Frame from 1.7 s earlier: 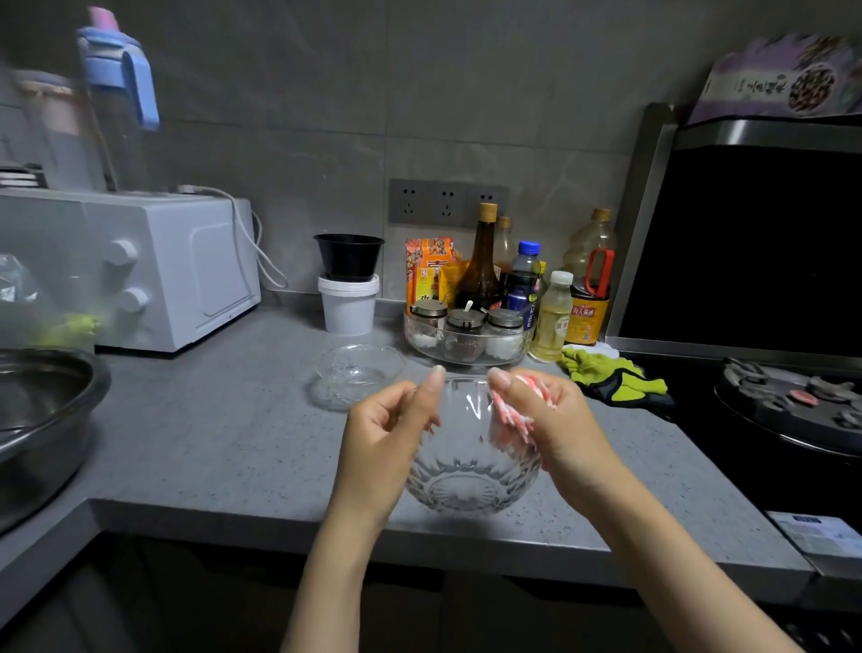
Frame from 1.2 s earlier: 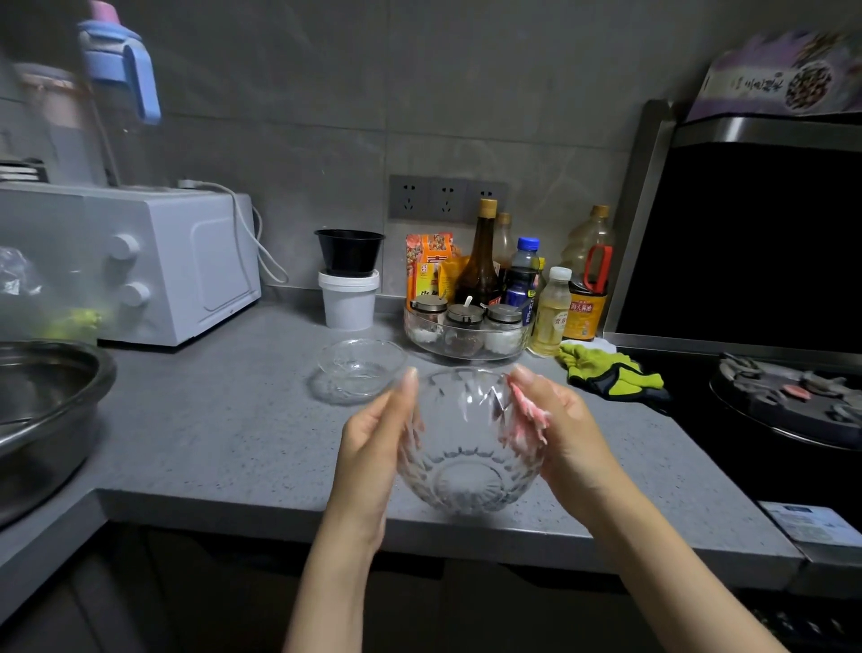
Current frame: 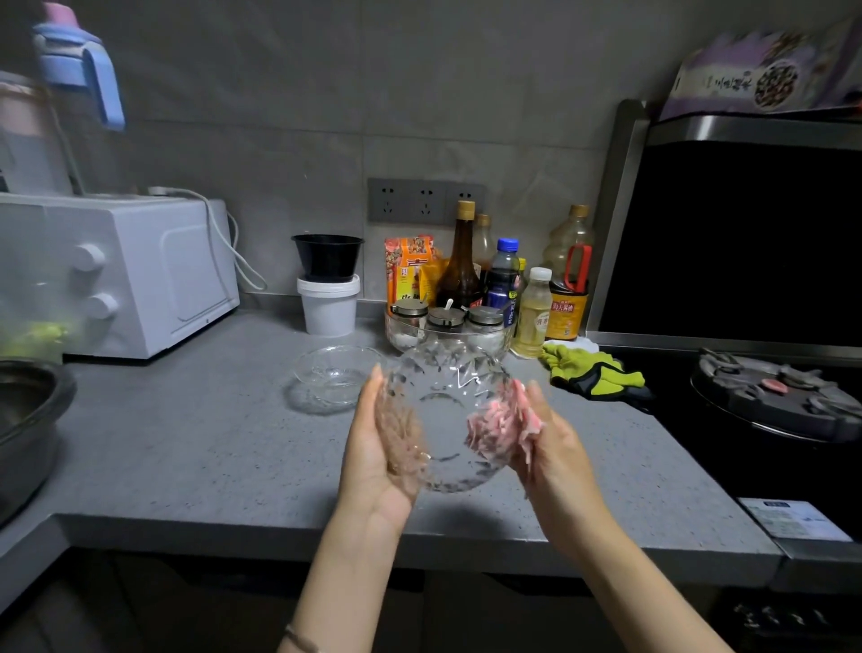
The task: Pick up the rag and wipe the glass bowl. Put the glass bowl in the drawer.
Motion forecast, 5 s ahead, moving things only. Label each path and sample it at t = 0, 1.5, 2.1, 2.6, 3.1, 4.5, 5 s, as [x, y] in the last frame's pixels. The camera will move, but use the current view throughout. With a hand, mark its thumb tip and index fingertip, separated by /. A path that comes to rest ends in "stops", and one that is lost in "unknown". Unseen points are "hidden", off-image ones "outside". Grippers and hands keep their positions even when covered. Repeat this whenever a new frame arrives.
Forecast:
faceted glass bowl: [446, 417] [424, 435] [444, 426] [776, 581] outside outside outside
pink and white striped rag: [506, 428] [432, 415] [533, 480] stops
left hand: [392, 365]/[416, 364] [403, 374]/[445, 394] [402, 361]/[422, 379] [770, 501]/[764, 519] outside outside outside
right hand: [522, 389]/[480, 412] [415, 423]/[413, 353] [543, 432]/[526, 412] [840, 518]/[754, 504] outside outside outside

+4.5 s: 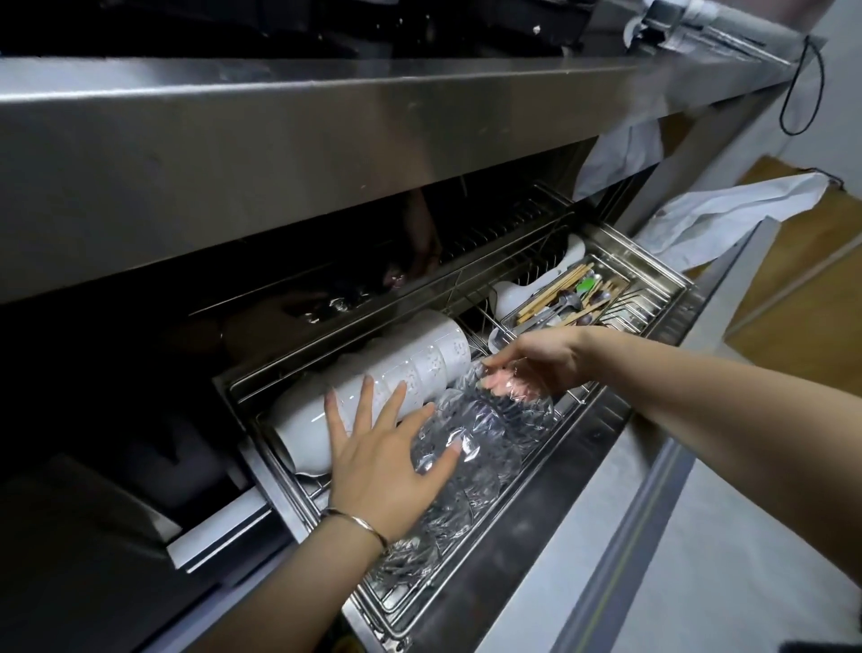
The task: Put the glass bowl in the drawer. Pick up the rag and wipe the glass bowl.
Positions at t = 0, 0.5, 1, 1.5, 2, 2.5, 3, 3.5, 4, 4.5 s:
left hand: [463, 439]/[439, 387] [466, 439]/[439, 388] [459, 439]/[440, 394] [399, 416]/[413, 377] unknown
right hand: [481, 371]/[496, 389] [474, 383]/[478, 404] [478, 367]/[482, 372] [486, 335]/[518, 219] unknown

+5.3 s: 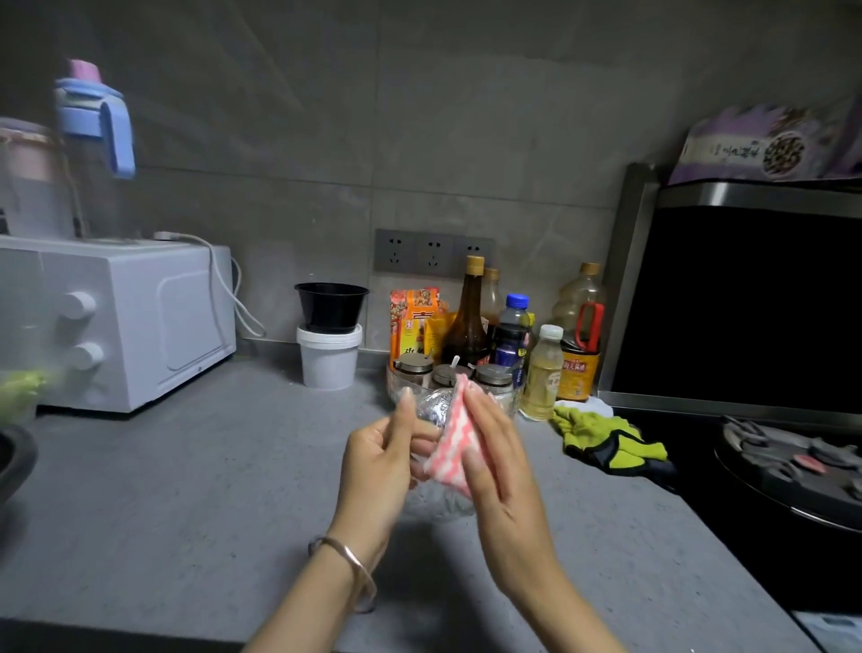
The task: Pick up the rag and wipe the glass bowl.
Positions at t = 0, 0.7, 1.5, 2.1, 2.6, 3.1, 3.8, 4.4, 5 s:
smooth glass bowl with embossed rim: [438, 458] [427, 466] [440, 486] [440, 476] [448, 500] [426, 480] [452, 502] [437, 481] [462, 490]
pink and white striped rag: [455, 438] [429, 455] [468, 442] [487, 447] [475, 453] [440, 470] [479, 467] [465, 458] [492, 449]
left hand: [410, 391]/[445, 433] [404, 400]/[435, 457] [403, 393]/[404, 471] [375, 399]/[381, 470] [446, 404]/[428, 482] [401, 400]/[410, 465] [461, 409]/[438, 479] [394, 398]/[396, 467] [452, 392]/[442, 473]
right hand: [462, 445]/[460, 385] [418, 462]/[416, 396] [460, 401]/[445, 439] [478, 398]/[469, 447] [457, 404]/[464, 472] [440, 449]/[427, 391] [471, 418]/[473, 480] [463, 433]/[445, 388] [474, 392]/[478, 462]

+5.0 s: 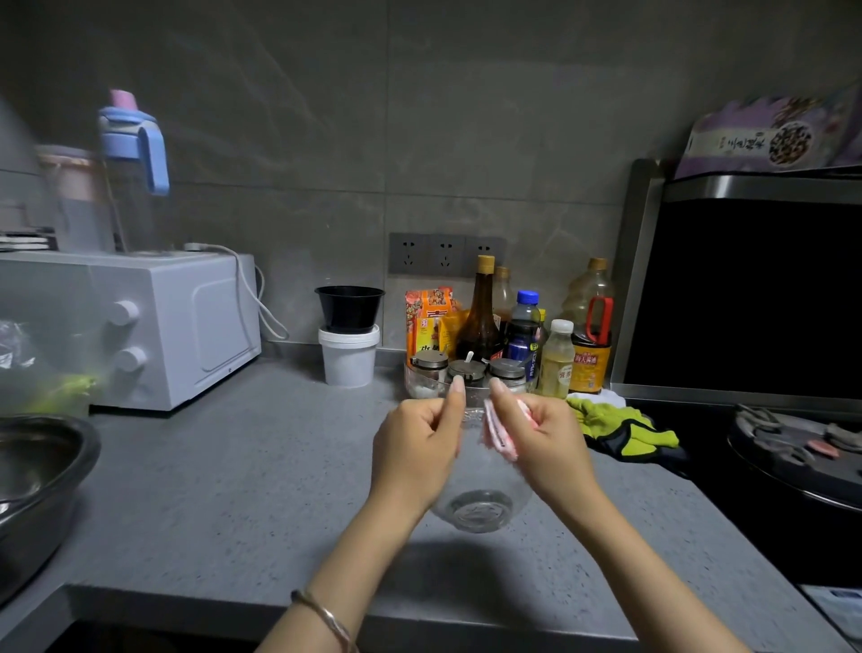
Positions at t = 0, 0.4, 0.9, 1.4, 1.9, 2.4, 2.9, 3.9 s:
smooth glass bowl with embossed rim: [478, 469] [453, 450] [472, 451] [463, 481] [472, 451] [461, 473] [446, 446] [449, 452]
pink and white striped rag: [504, 428] [479, 454] [528, 438] [502, 453] [529, 447] [505, 469] [474, 469] [438, 489]
left hand: [467, 379]/[459, 451] [399, 381]/[410, 446] [407, 388]/[420, 439] [424, 383]/[422, 448] [399, 383]/[410, 437] [434, 441]/[474, 459] [400, 418]/[427, 394] [410, 431]/[430, 396]
right hand: [486, 378]/[492, 442] [483, 448]/[485, 384] [530, 393]/[500, 435] [513, 431]/[482, 403] [539, 399]/[508, 409] [504, 426]/[505, 466] [446, 497]/[435, 427] [460, 504]/[432, 486]

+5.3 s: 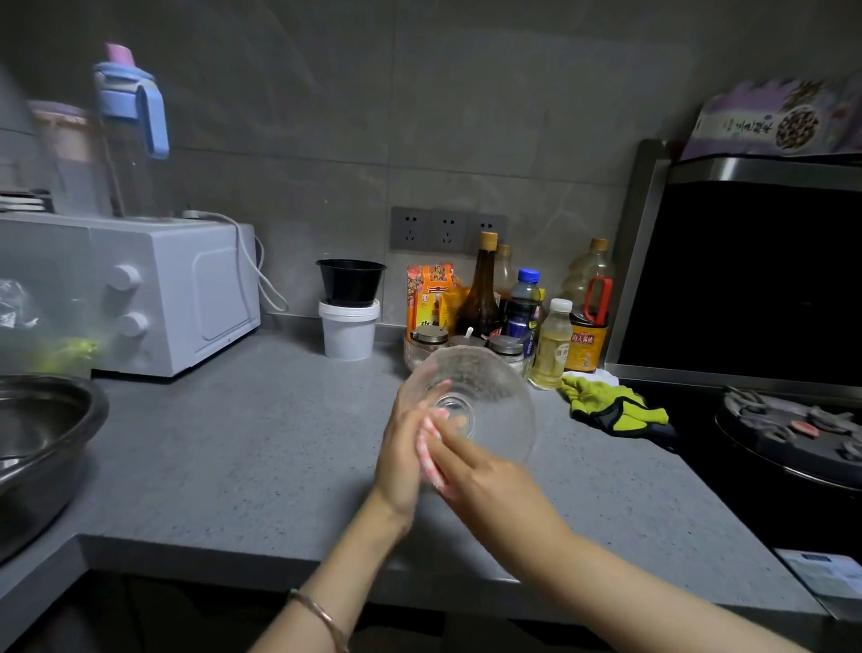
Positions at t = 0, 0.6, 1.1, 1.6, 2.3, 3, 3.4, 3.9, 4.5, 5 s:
smooth glass bowl with embossed rim: [466, 415] [455, 429] [457, 443] [465, 446] [463, 442] [468, 472] [464, 471] [480, 453] [486, 492] [489, 514]
pink and white striped rag: [431, 450] [463, 450] [458, 459] [453, 480] [458, 478] [485, 450] [494, 437] [541, 432] [533, 462] [545, 492]
left hand: [430, 405]/[442, 366] [424, 393]/[441, 370] [426, 400]/[448, 378] [426, 397]/[457, 389] [418, 396]/[447, 385] [433, 384]/[426, 446] [426, 385]/[427, 449] [413, 382]/[428, 421] [423, 414]/[429, 474] [433, 441]/[434, 497]
right hand: [442, 472]/[422, 440] [478, 472]/[451, 451] [492, 485]/[445, 459] [493, 577]/[437, 488] [458, 499]/[450, 486] [452, 488]/[445, 430] [459, 437]/[478, 432] [521, 396]/[513, 438] [513, 419]/[509, 460] [533, 447]/[523, 495]

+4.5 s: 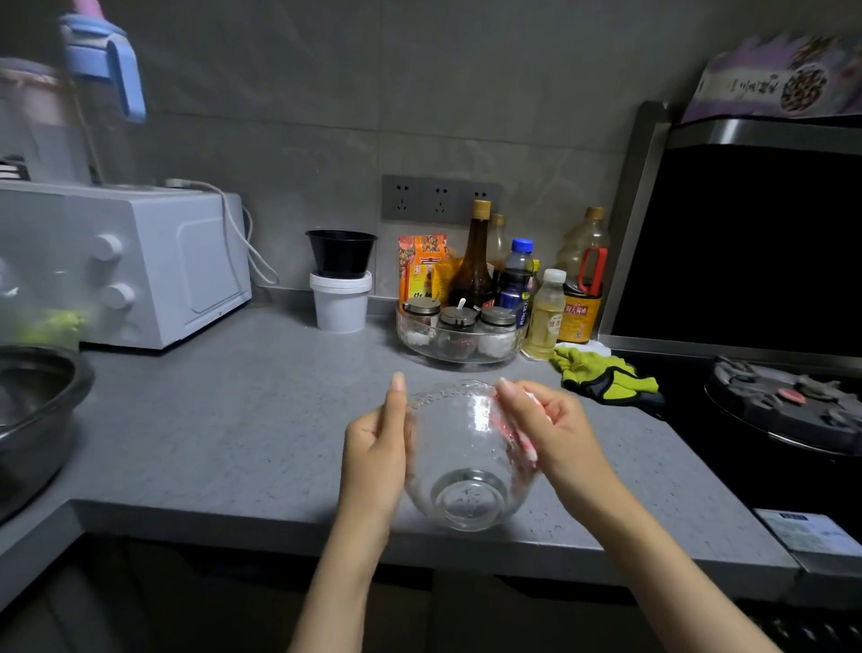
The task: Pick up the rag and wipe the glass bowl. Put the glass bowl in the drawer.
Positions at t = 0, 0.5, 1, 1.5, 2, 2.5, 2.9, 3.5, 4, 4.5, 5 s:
smooth glass bowl with embossed rim: [469, 455] [471, 476] [474, 474] [483, 476] [504, 491] [510, 500] [464, 448] [459, 473] [441, 451] [451, 468] [417, 460]
pink and white striped rag: [516, 425] [526, 453] [529, 445] [532, 435] [545, 441] [535, 436] [521, 466] [462, 425] [457, 460] [445, 457] [521, 469]
left hand: [406, 379]/[413, 438] [416, 405]/[418, 461] [411, 404]/[428, 437] [424, 399]/[436, 438] [452, 407]/[442, 469] [467, 421]/[453, 483] [394, 411]/[426, 412] [401, 418]/[429, 439] [386, 412]/[413, 438] [394, 406]/[421, 419] [357, 405]/[369, 445]
right hand: [496, 382]/[493, 425] [515, 410]/[506, 457] [514, 400]/[503, 445] [512, 389]/[506, 443] [520, 394]/[512, 446] [513, 390]/[521, 444] [535, 416]/[494, 430] [466, 439]/[447, 388] [457, 482]/[442, 429] [449, 453]/[430, 409] [534, 407]/[528, 398]

